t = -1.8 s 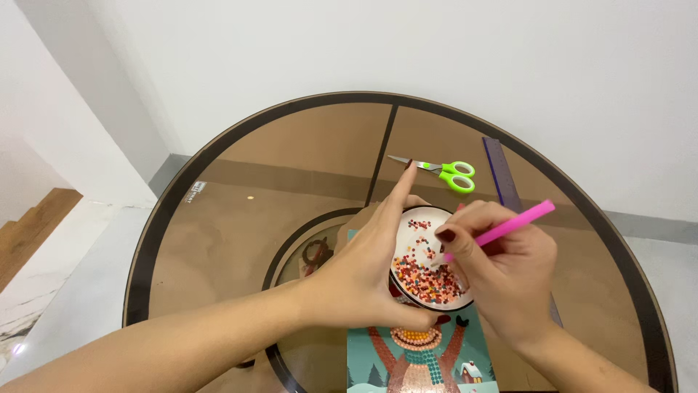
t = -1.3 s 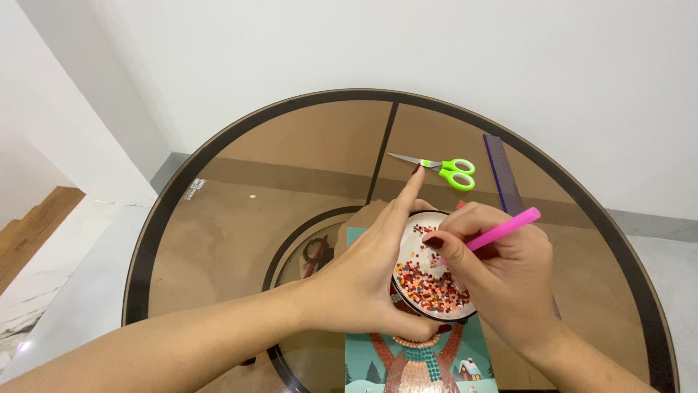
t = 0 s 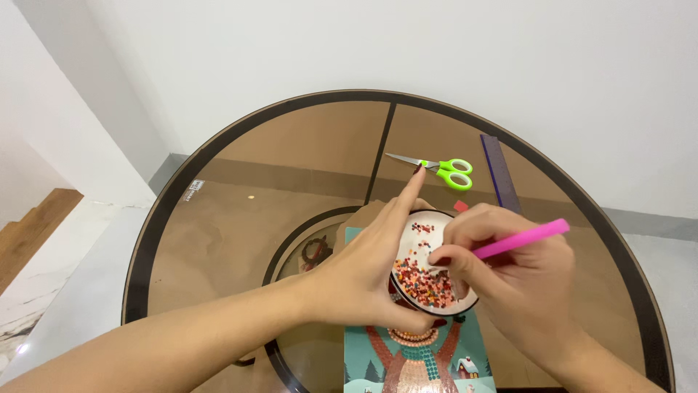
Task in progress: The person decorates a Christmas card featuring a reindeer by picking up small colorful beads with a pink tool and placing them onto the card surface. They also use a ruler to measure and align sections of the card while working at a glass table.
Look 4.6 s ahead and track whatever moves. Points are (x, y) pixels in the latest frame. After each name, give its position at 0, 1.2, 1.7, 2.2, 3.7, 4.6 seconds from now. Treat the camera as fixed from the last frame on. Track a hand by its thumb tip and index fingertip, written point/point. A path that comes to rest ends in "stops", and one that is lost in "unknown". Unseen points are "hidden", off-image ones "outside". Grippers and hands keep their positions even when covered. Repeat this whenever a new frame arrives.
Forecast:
white bowl of colorful beads: (432, 263) (409, 218) (414, 223) (422, 251) (387, 193) (389, 193)
pink bead picker pen: (502, 247) (496, 334) (549, 278) (485, 230) (505, 322) (494, 328)
left hand: (427, 325)/(423, 168) (414, 266)/(377, 145) (417, 272)/(382, 147) (424, 308)/(409, 159) (403, 230)/(368, 148) (403, 231)/(367, 149)
right hand: (434, 246)/(451, 270) (448, 328)/(457, 345) (495, 264)/(493, 283) (436, 215)/(442, 253) (460, 306)/(465, 339) (448, 320)/(456, 349)

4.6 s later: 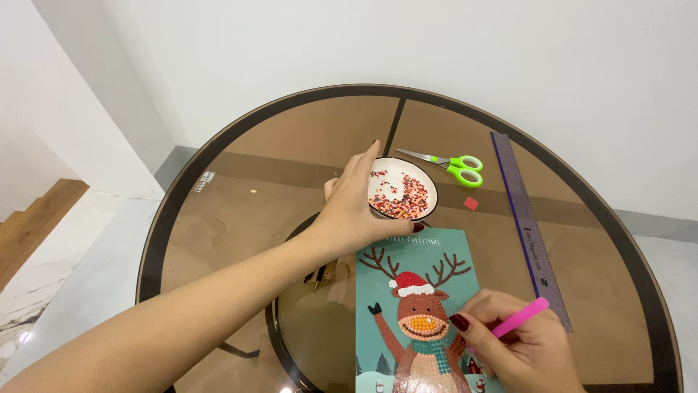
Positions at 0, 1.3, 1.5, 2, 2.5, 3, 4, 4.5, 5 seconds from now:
white bowl of colorful beads: (400, 190) (402, 191) (402, 191) (401, 190) (426, 223) (460, 284) (460, 300) (461, 301) (461, 295)
pink bead picker pen: (506, 326) (506, 329) (506, 329) (519, 326) (607, 185) (526, 250) (493, 260) (498, 261) (509, 260)
left hand: (414, 228)/(379, 145) (417, 231)/(377, 141) (418, 230)/(379, 142) (419, 228)/(376, 143) (432, 270)/(394, 161) (462, 354)/(440, 196) (468, 369)/(450, 202) (463, 368)/(452, 201) (462, 365)/(451, 199)
right hand: (460, 317)/(467, 346) (459, 316)/(464, 344) (459, 316)/(463, 347) (474, 310)/(476, 339) (576, 143)/(554, 205) (467, 244)/(471, 274) (436, 270)/(444, 282) (440, 269)/(444, 281) (452, 262)/(451, 280)

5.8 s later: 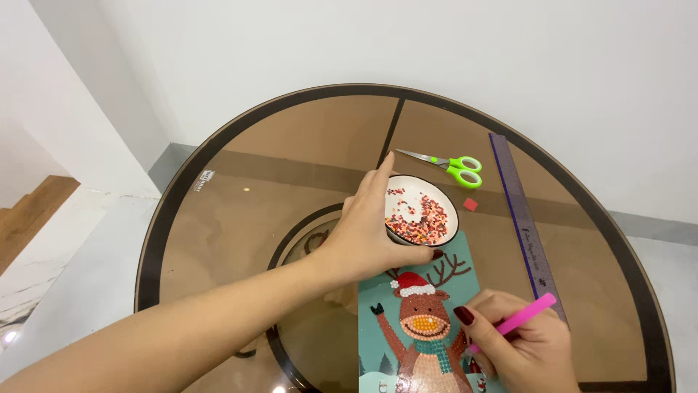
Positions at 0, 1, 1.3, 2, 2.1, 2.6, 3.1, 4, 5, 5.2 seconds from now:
white bowl of colorful beads: (419, 211) (421, 216) (422, 215) (458, 287) (456, 287) (453, 288) (454, 271) (403, 196) (398, 198) (397, 201)
pink bead picker pen: (509, 325) (498, 325) (560, 320) (520, 259) (511, 261) (500, 258) (538, 255) (505, 328) (637, 190) (569, 164)
left hand: (431, 256)/(389, 153) (431, 259)/(392, 155) (432, 263)/(392, 155) (462, 351)/(464, 193) (459, 352)/(461, 192) (457, 349)/(457, 190) (445, 331)/(448, 182) (425, 236)/(353, 138) (424, 234)/(366, 145) (421, 236)/(369, 144)
right hand: (464, 309)/(475, 350) (450, 316)/(462, 352) (508, 296)/(502, 336) (462, 248)/(467, 270) (454, 250)/(460, 271) (448, 249)/(451, 270) (483, 239)/(479, 266) (460, 316)/(469, 349) (608, 141)/(586, 204) (547, 123)/(545, 178)

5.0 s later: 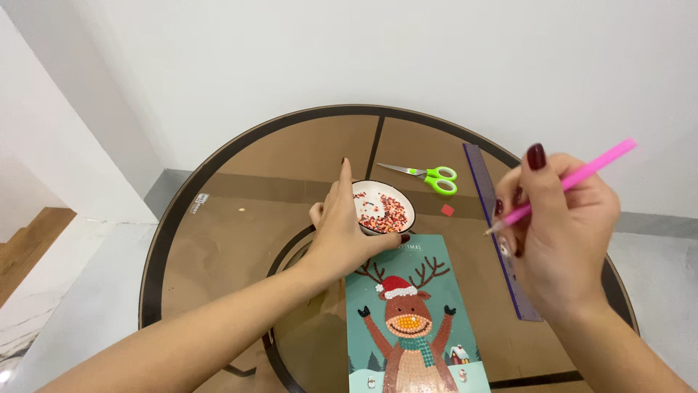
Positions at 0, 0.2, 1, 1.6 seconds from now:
pink bead picker pen: (562, 187) (513, 169) (500, 175) (437, 214)
left hand: (402, 239)/(346, 162) (400, 241)/(348, 161) (397, 257)/(356, 152) (277, 131)/(270, 119)
right hand: (535, 149)/(526, 202) (490, 135)/(495, 181) (493, 154)/(480, 180) (440, 221)/(418, 217)

